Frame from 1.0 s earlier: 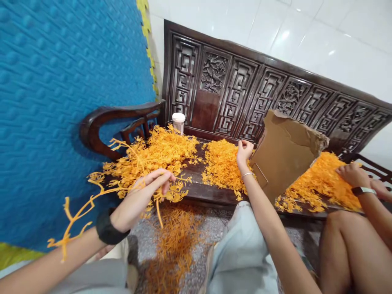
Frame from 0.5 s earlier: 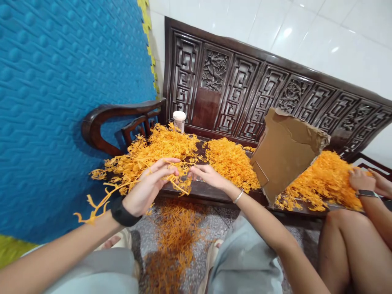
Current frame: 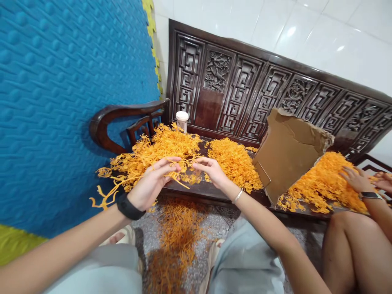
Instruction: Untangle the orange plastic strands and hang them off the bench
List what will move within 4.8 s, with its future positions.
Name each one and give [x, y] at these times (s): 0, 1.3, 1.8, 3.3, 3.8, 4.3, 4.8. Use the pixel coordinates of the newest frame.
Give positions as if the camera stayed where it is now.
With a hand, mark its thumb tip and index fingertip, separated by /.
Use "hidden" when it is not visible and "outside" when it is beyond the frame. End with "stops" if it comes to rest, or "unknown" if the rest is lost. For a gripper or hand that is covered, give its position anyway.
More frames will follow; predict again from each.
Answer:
orange plastic branching strand: [153, 176] [179, 176] [138, 190] [156, 187] [161, 181] [181, 192] [180, 191]
left hand: [179, 167]/[182, 160] [190, 168]/[185, 174] [166, 180]/[162, 193] [184, 176]/[186, 166] [186, 175]/[185, 173] [189, 178]/[182, 187] [187, 177]/[179, 183]
right hand: [193, 166]/[193, 165] [197, 161]/[199, 163] [247, 143]/[246, 144] [181, 185]/[184, 182] [190, 180]/[191, 183] [190, 185]/[194, 186] [188, 180]/[195, 182]

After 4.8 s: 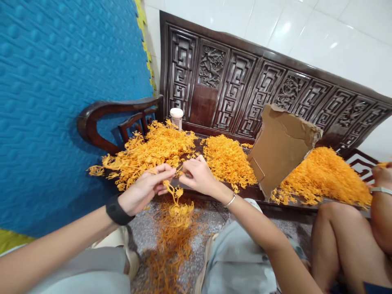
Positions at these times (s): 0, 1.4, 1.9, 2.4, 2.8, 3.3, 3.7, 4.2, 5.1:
orange plastic branching strand: [173, 186] [143, 228] [111, 195] [138, 184] [155, 178] [154, 172] [157, 172] [150, 174] [128, 177]
left hand: [179, 172]/[171, 178] [176, 231]/[161, 244] [138, 188]/[127, 202] unknown
right hand: [181, 175]/[188, 177] [184, 254]/[202, 240] [213, 163]/[212, 165] [240, 148]/[240, 147] [236, 148]/[235, 145] [232, 146]/[231, 145] [188, 175]/[186, 175] [197, 168]/[197, 166] [227, 148]/[228, 151]

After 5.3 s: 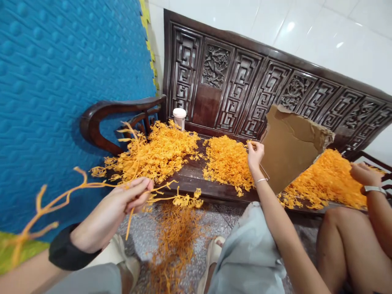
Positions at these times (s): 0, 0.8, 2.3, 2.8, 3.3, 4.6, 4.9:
orange plastic branching strand: [126, 188] [137, 182] [169, 190] [162, 194] hidden [129, 173] [134, 170]
left hand: [149, 178]/[145, 194] [157, 170]/[157, 182] [174, 178]/[174, 188] [172, 185]/[167, 204] unknown
right hand: [251, 144]/[250, 145] [246, 141]/[249, 139] [213, 185]/[216, 188] [226, 174]/[230, 178] [241, 152]/[240, 152] [239, 135]/[237, 137] [205, 168]/[200, 163]

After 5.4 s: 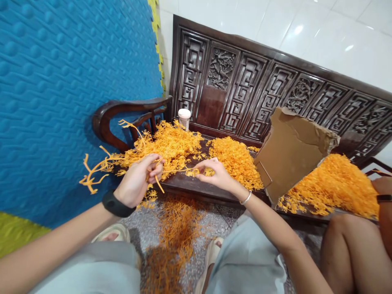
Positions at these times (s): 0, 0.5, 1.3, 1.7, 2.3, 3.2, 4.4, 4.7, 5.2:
orange plastic branching strand: [147, 167] [154, 167] [168, 176] [125, 174] [118, 164] [159, 181] [156, 177] [153, 179] [155, 183]
left hand: [161, 156]/[163, 164] [168, 159]/[171, 168] [172, 164]/[163, 179] [134, 167]/[127, 182] [141, 157]/[139, 169] [189, 179]/[187, 182] [185, 182]/[184, 186] stops
right hand: [197, 177]/[195, 172] [206, 165]/[207, 163] [202, 159]/[201, 158] [221, 156]/[220, 155] [215, 159]/[215, 158] [194, 184]/[192, 177] [189, 186]/[188, 186] [186, 187]/[183, 186] [188, 184]/[188, 188]

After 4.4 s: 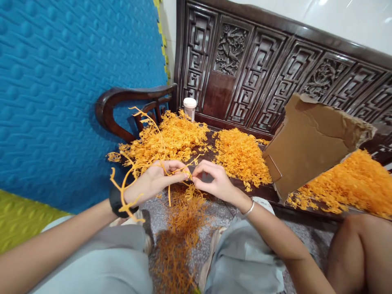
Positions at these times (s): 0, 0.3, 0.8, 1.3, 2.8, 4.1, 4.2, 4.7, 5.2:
orange plastic branching strand: [159, 169] [157, 171] [159, 175] [163, 184] [153, 181] [154, 176] [158, 176] [155, 174] [151, 174]
left hand: [190, 176]/[190, 179] [189, 176]/[187, 181] [190, 179]/[189, 182] [191, 183]/[187, 188] [180, 178]/[176, 182] [183, 176]/[181, 181] [183, 175]/[182, 181] [182, 174]/[181, 179] [175, 168]/[175, 178]
right hand: [195, 179]/[194, 180] [192, 181]/[188, 179] [194, 178]/[194, 182] [194, 184]/[191, 185] [216, 158]/[212, 160] [192, 176]/[191, 177] [194, 175]/[193, 177] [207, 160]/[206, 162] [228, 152]/[228, 154]

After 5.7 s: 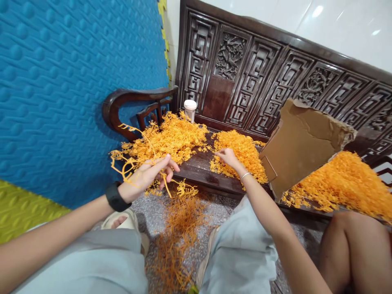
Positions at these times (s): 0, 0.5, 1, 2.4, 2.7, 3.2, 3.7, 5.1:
orange plastic branching strand: [156, 167] [163, 165] [167, 166] [186, 177] [181, 195] [177, 181] [179, 178] [196, 173]
left hand: [176, 157]/[179, 172] [170, 152]/[179, 149] [181, 174]/[187, 150] [197, 175]/[199, 178] [189, 165]/[191, 159] [194, 162]/[192, 164] [200, 162]/[197, 163] [207, 153]/[208, 154]
right hand: [215, 153]/[217, 158] [186, 181]/[184, 182] [211, 150]/[207, 145] [201, 166]/[194, 160] [211, 150]/[212, 141] [194, 167]/[194, 172] [204, 157]/[205, 167] [225, 148]/[224, 148]

